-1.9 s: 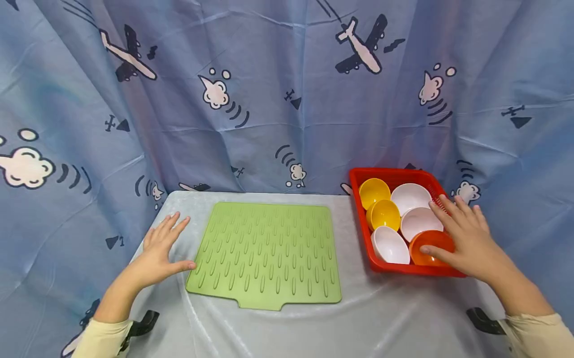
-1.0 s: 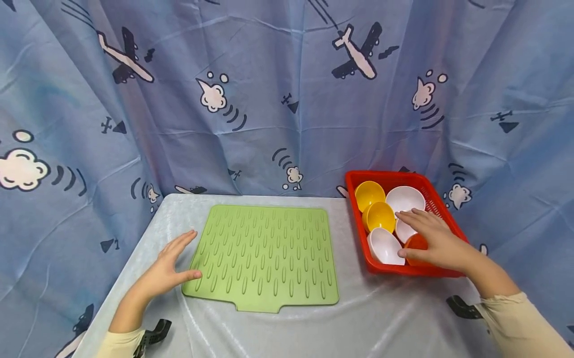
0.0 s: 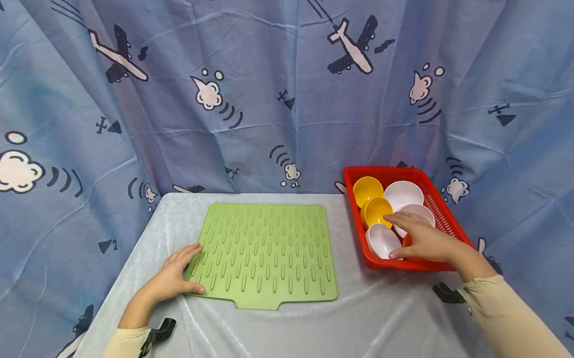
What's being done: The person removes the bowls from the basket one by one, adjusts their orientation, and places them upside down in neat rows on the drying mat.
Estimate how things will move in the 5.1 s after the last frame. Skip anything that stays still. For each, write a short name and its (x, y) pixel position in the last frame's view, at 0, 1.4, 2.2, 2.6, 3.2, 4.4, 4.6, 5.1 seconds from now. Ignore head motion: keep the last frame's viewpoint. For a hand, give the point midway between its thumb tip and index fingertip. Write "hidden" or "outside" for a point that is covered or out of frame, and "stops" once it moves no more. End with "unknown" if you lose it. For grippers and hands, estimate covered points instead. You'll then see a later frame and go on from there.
white bowl: (382, 242) (382, 241) (390, 220) (366, 231) (326, 251) (308, 261) (308, 260) (298, 250)
left hand: (214, 267) (210, 269) (210, 269) (211, 268) (244, 242) (305, 259) (305, 259) (296, 249)
right hand: (395, 236) (388, 241) (395, 219) (373, 228) (333, 250) (316, 259) (316, 259) (320, 243)

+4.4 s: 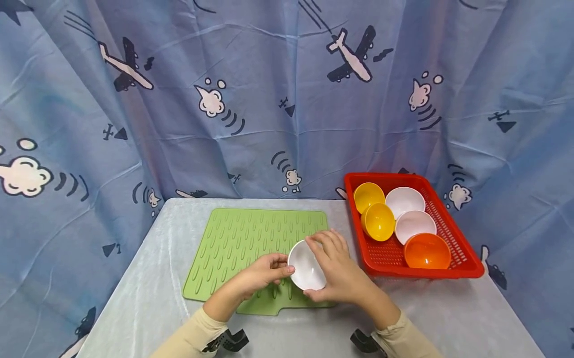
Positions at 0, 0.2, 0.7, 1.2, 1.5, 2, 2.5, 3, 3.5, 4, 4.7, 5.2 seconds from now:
white bowl: (307, 266) (306, 265) (297, 254) (294, 247) (296, 249) (297, 253) (296, 251) (280, 245) (255, 233) (241, 225) (230, 219) (227, 219)
left hand: (304, 264) (304, 264) (295, 254) (295, 254) (296, 258) (299, 261) (291, 251) (277, 246) (253, 234) (241, 225) (232, 219) (230, 219)
right hand: (315, 264) (314, 264) (319, 248) (322, 245) (321, 248) (318, 251) (317, 250) (298, 245) (274, 233) (260, 225) (249, 218) (247, 219)

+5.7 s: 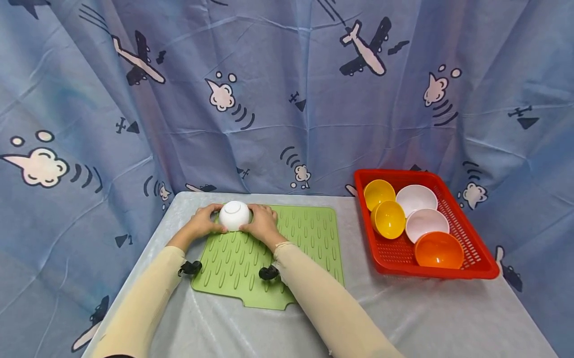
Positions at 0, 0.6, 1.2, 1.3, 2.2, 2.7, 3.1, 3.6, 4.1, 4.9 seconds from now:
left hand: (237, 216) (236, 213) (245, 206) stops
right hand: (253, 216) (253, 216) (255, 216) (257, 215) (292, 188) (349, 186) (381, 193) (396, 205) (399, 209) (397, 218)

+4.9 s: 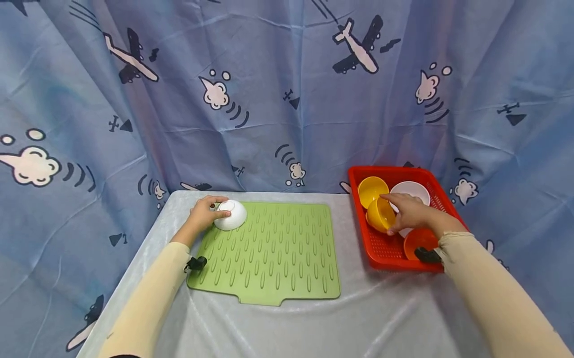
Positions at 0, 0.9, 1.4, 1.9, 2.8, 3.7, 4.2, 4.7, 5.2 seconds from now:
yellow bowl: (381, 214) (384, 202) (393, 192) (374, 199) (326, 235) (313, 241) (308, 245) (306, 246) (303, 241)
left hand: (239, 206) (240, 206) (240, 206) (241, 205) (239, 202) (298, 248) (304, 250) (304, 248) (301, 244)
right hand: (391, 214) (393, 203) (401, 192) (383, 199) (334, 234) (320, 240) (316, 244) (314, 245) (324, 232)

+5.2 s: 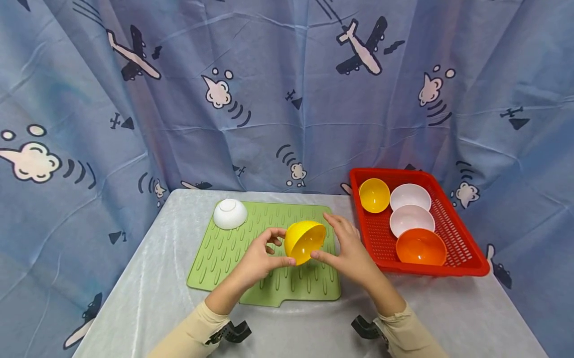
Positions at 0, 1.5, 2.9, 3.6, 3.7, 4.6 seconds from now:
yellow bowl: (305, 242) (304, 238) (298, 234) (293, 221) (292, 220) (281, 210)
left hand: (302, 245) (298, 241) (295, 234) (292, 220) (291, 219) (281, 210)
right hand: (326, 233) (324, 238) (319, 235) (314, 223) (313, 221) (300, 210)

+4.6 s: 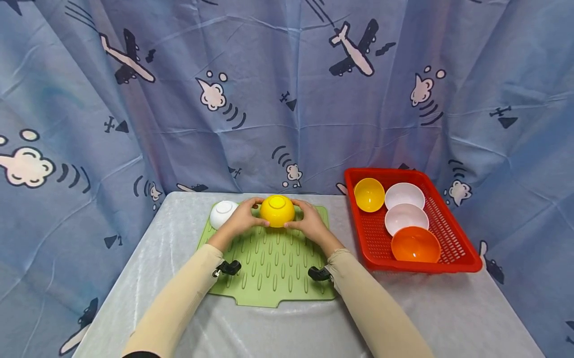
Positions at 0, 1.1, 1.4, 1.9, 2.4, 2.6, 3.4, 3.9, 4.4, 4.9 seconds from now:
right hand: (297, 211) (290, 215) (289, 216) (288, 217) (286, 213) (288, 208) (331, 174) (369, 173) (380, 187) (379, 192)

